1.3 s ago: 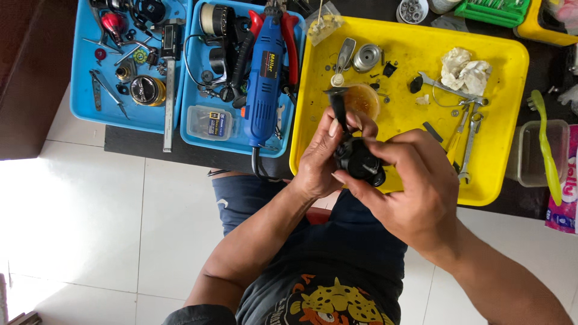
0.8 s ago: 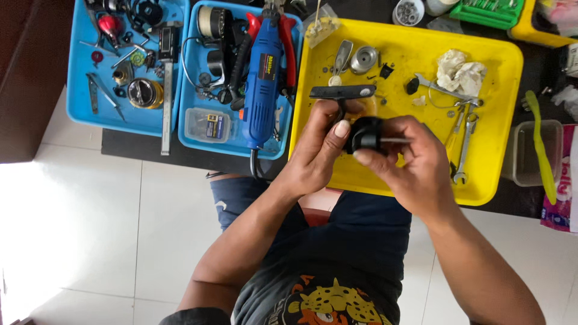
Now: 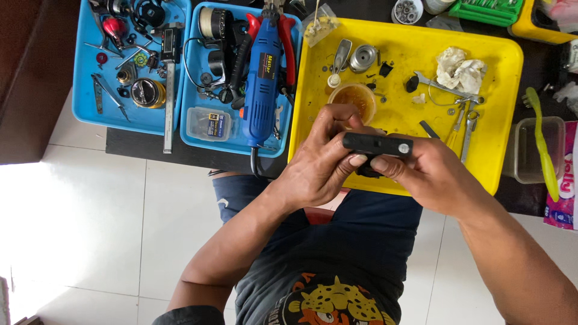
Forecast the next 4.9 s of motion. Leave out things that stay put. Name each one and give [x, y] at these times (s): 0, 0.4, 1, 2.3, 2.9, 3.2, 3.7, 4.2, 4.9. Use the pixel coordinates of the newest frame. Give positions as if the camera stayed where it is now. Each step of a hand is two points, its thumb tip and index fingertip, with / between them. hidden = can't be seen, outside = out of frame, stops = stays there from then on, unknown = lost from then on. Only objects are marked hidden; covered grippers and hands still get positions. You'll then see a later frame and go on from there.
black fishing reel body: [361, 157] [358, 141] [342, 150] [339, 152] [329, 136] [340, 141] [346, 151] [348, 166] [349, 160]
black reel rotor: [370, 168] [368, 163] [358, 158] [356, 168] [475, 121] [439, 128] [398, 139] stops
left hand: [358, 159]/[373, 136] [363, 139]/[372, 123] [349, 137]/[357, 126] [335, 129]/[346, 141] [321, 123]/[332, 117] [333, 139]/[344, 121] [336, 151]/[352, 127] [371, 199]/[357, 146] [365, 192]/[362, 141]
right hand: [375, 164]/[360, 135] [362, 166]/[367, 146] [393, 185]/[379, 169] [347, 182]/[365, 154] [488, 141]/[480, 124] [457, 145]/[435, 130] [393, 149]/[409, 128] [409, 189]/[403, 162] [378, 178]/[380, 162]

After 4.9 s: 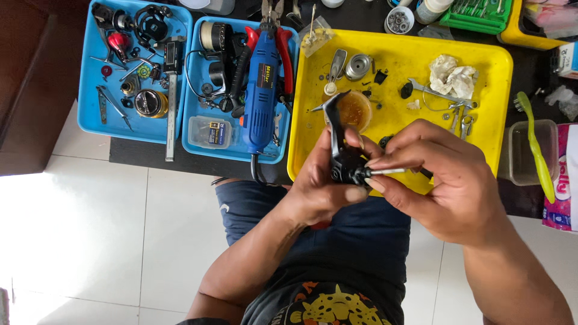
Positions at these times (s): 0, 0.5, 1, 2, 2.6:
black fishing reel body: [345, 162] [348, 163] [352, 170] [345, 175] [344, 181]
left hand: [361, 194]/[358, 145] [342, 174]/[357, 147] [347, 175]/[361, 154] [367, 209]/[354, 165] [372, 217]/[347, 169]
right hand: [374, 180]/[375, 165] [381, 182]/[381, 167] [386, 189]/[378, 172] [386, 197]/[393, 177] [383, 197]/[390, 186]

